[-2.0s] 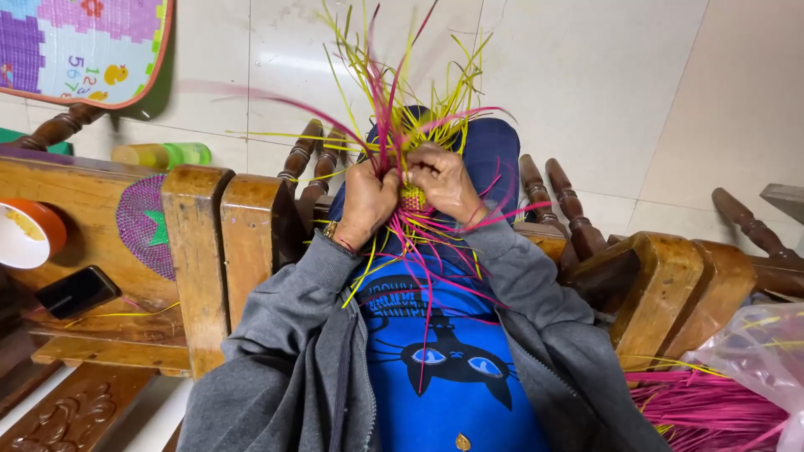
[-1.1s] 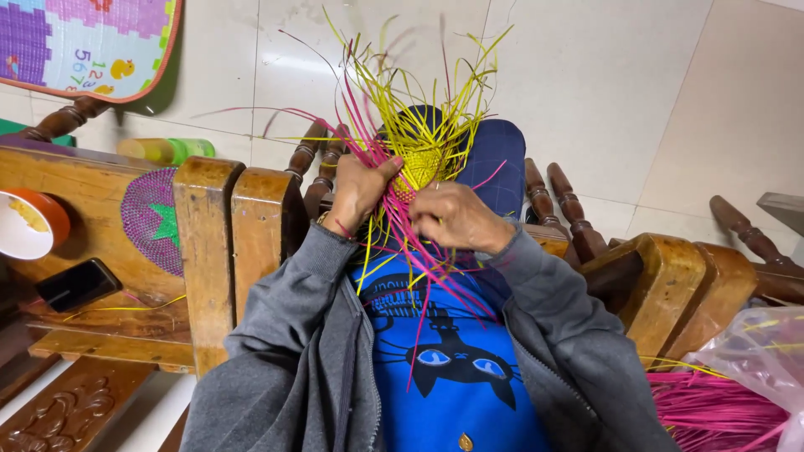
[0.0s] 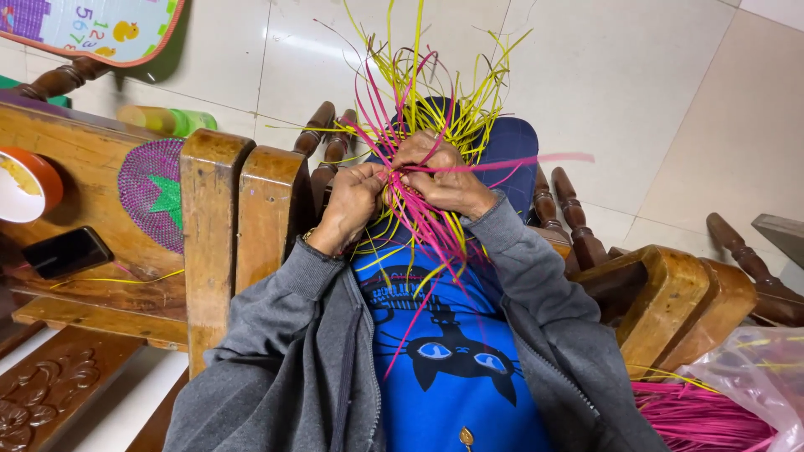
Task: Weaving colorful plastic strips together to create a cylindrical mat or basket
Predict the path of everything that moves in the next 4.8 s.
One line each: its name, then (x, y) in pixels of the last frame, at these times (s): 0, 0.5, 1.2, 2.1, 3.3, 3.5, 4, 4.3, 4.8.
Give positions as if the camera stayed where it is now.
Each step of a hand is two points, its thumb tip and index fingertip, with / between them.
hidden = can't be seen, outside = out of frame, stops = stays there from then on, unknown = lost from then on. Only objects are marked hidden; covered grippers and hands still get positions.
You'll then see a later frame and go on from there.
partly woven yellow and pink strip basket: (412, 178) (414, 178) (419, 180) (419, 175) (422, 163) stops
left hand: (387, 175)/(395, 175) (387, 178)/(394, 175) (388, 180)/(396, 180) (396, 166)/(401, 166) (396, 157)/(403, 155) (397, 159)/(403, 160) (399, 163)/(407, 164) (405, 164)/(413, 160) (411, 157)/(412, 161)
right hand: (397, 172)/(391, 166) (392, 170)/(384, 161) (403, 185)/(400, 187) (404, 161)/(397, 153) (406, 142)/(410, 144) (404, 161)/(408, 159) (405, 143)/(408, 140) (411, 156)/(413, 153) (417, 141)/(420, 141)

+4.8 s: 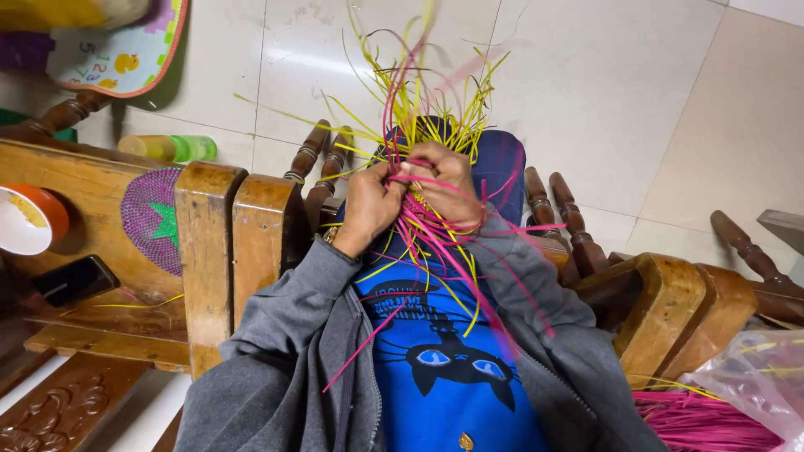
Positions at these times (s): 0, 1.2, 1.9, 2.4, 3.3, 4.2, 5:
left hand: (402, 176)/(402, 179) (415, 171)/(412, 167) (414, 175)/(415, 165) (402, 178)/(397, 181) (379, 183)/(384, 178) (384, 182)/(391, 185) (389, 183)/(390, 189)
right hand: (405, 161)/(408, 161) (416, 178)/(413, 167) (414, 179)/(417, 177) (345, 240)/(337, 234) (386, 183)/(383, 177) (395, 181)/(402, 186) (410, 190)/(401, 185)

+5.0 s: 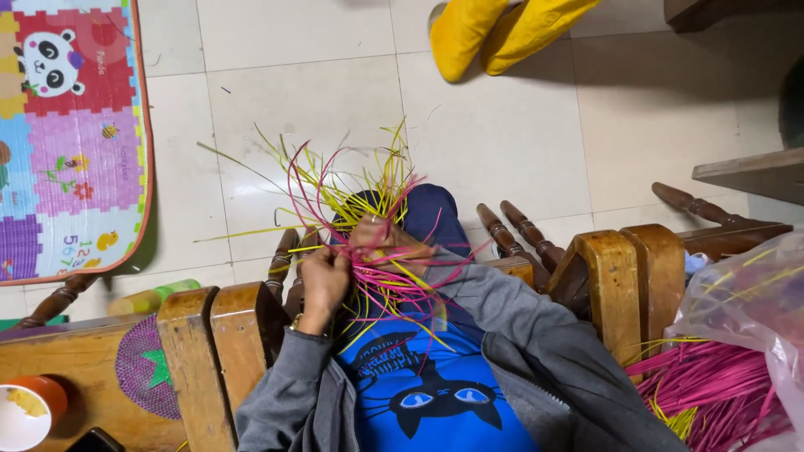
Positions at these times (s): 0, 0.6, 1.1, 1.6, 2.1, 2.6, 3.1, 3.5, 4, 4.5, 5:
left hand: (345, 254)/(348, 259) (347, 244)/(351, 245) (353, 240)/(359, 238) (356, 245)/(360, 248) (356, 236)/(361, 244) (357, 236)/(363, 243) (362, 239)/(364, 244) (359, 234)/(365, 244) (364, 236)/(361, 238) (361, 240)/(361, 233) (362, 235)/(353, 239)
right hand: (355, 250)/(347, 249) (353, 255)/(362, 255) (350, 240)/(346, 237) (348, 241)/(345, 240) (360, 242)/(358, 243) (359, 239)/(361, 241) (363, 225)/(360, 229) (362, 236)/(360, 245) (397, 277)/(377, 290) (365, 241)/(358, 233) (332, 319)/(335, 315)

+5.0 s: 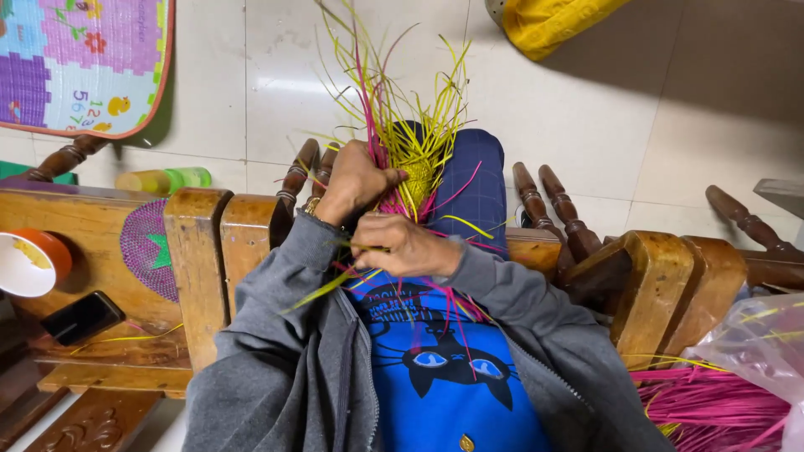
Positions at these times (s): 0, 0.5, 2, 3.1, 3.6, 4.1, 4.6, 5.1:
partly woven yellow and pink strip basket: (411, 185) (406, 187) (413, 184) (412, 175) (402, 187) (393, 190) (393, 191) (401, 192)
left hand: (398, 173)/(386, 175) (384, 167)/(387, 179) (402, 174)/(396, 179) (395, 170)/(391, 177) (377, 180)/(370, 188) (368, 185)/(372, 190) (372, 190)/(374, 190) (379, 189)/(380, 190)
right hand: (351, 262)/(354, 258) (402, 179)/(395, 162) (403, 149)/(400, 151) (410, 206)/(403, 214) (402, 177)/(397, 173) (391, 186)/(374, 179) (367, 180)/(366, 180) (383, 178)/(374, 179)

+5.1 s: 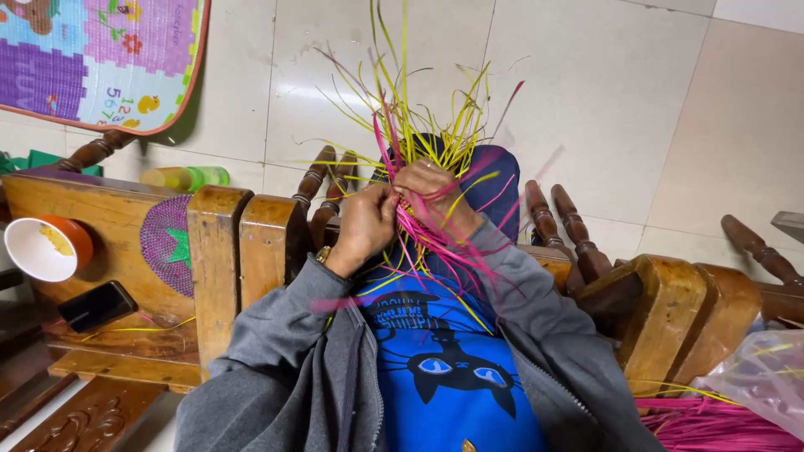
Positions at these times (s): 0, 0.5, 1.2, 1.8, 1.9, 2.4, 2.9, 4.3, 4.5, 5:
left hand: (394, 197)/(395, 198) (385, 198)/(391, 198) (391, 190)/(396, 193) (396, 193)/(393, 197) (402, 193)/(396, 196) (398, 181)/(404, 188) (404, 179)/(404, 188) (413, 183)/(406, 186) (413, 183)/(410, 189) (414, 181)/(410, 182)
right hand: (400, 187)/(391, 187) (405, 205)/(393, 204) (416, 205)/(400, 188) (411, 195)/(405, 191) (405, 202)/(405, 188) (405, 189)/(408, 193) (405, 166)/(407, 165) (397, 249)/(409, 237) (409, 218)/(413, 215) (421, 181)/(417, 173)

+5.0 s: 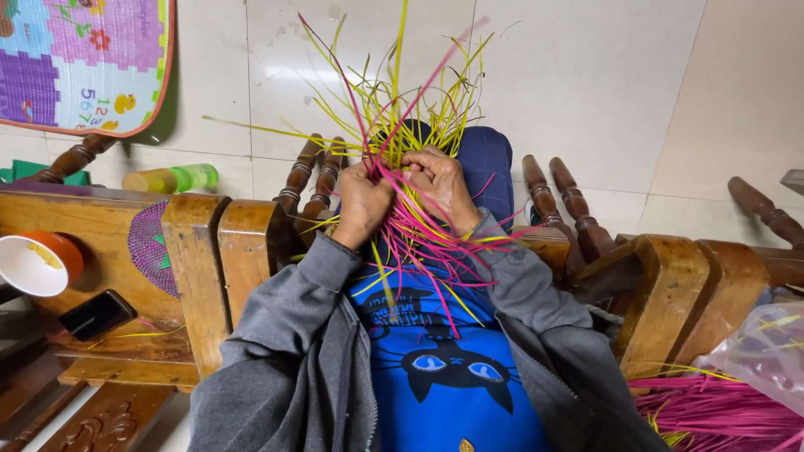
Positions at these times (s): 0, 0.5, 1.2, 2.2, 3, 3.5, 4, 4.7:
right hand: (405, 172)/(401, 164) (361, 195)/(359, 199) (396, 184)/(394, 168) (394, 171)/(394, 165) (407, 162)/(404, 160) (413, 175)/(407, 173) (412, 174)/(423, 172) (402, 209)/(404, 220)

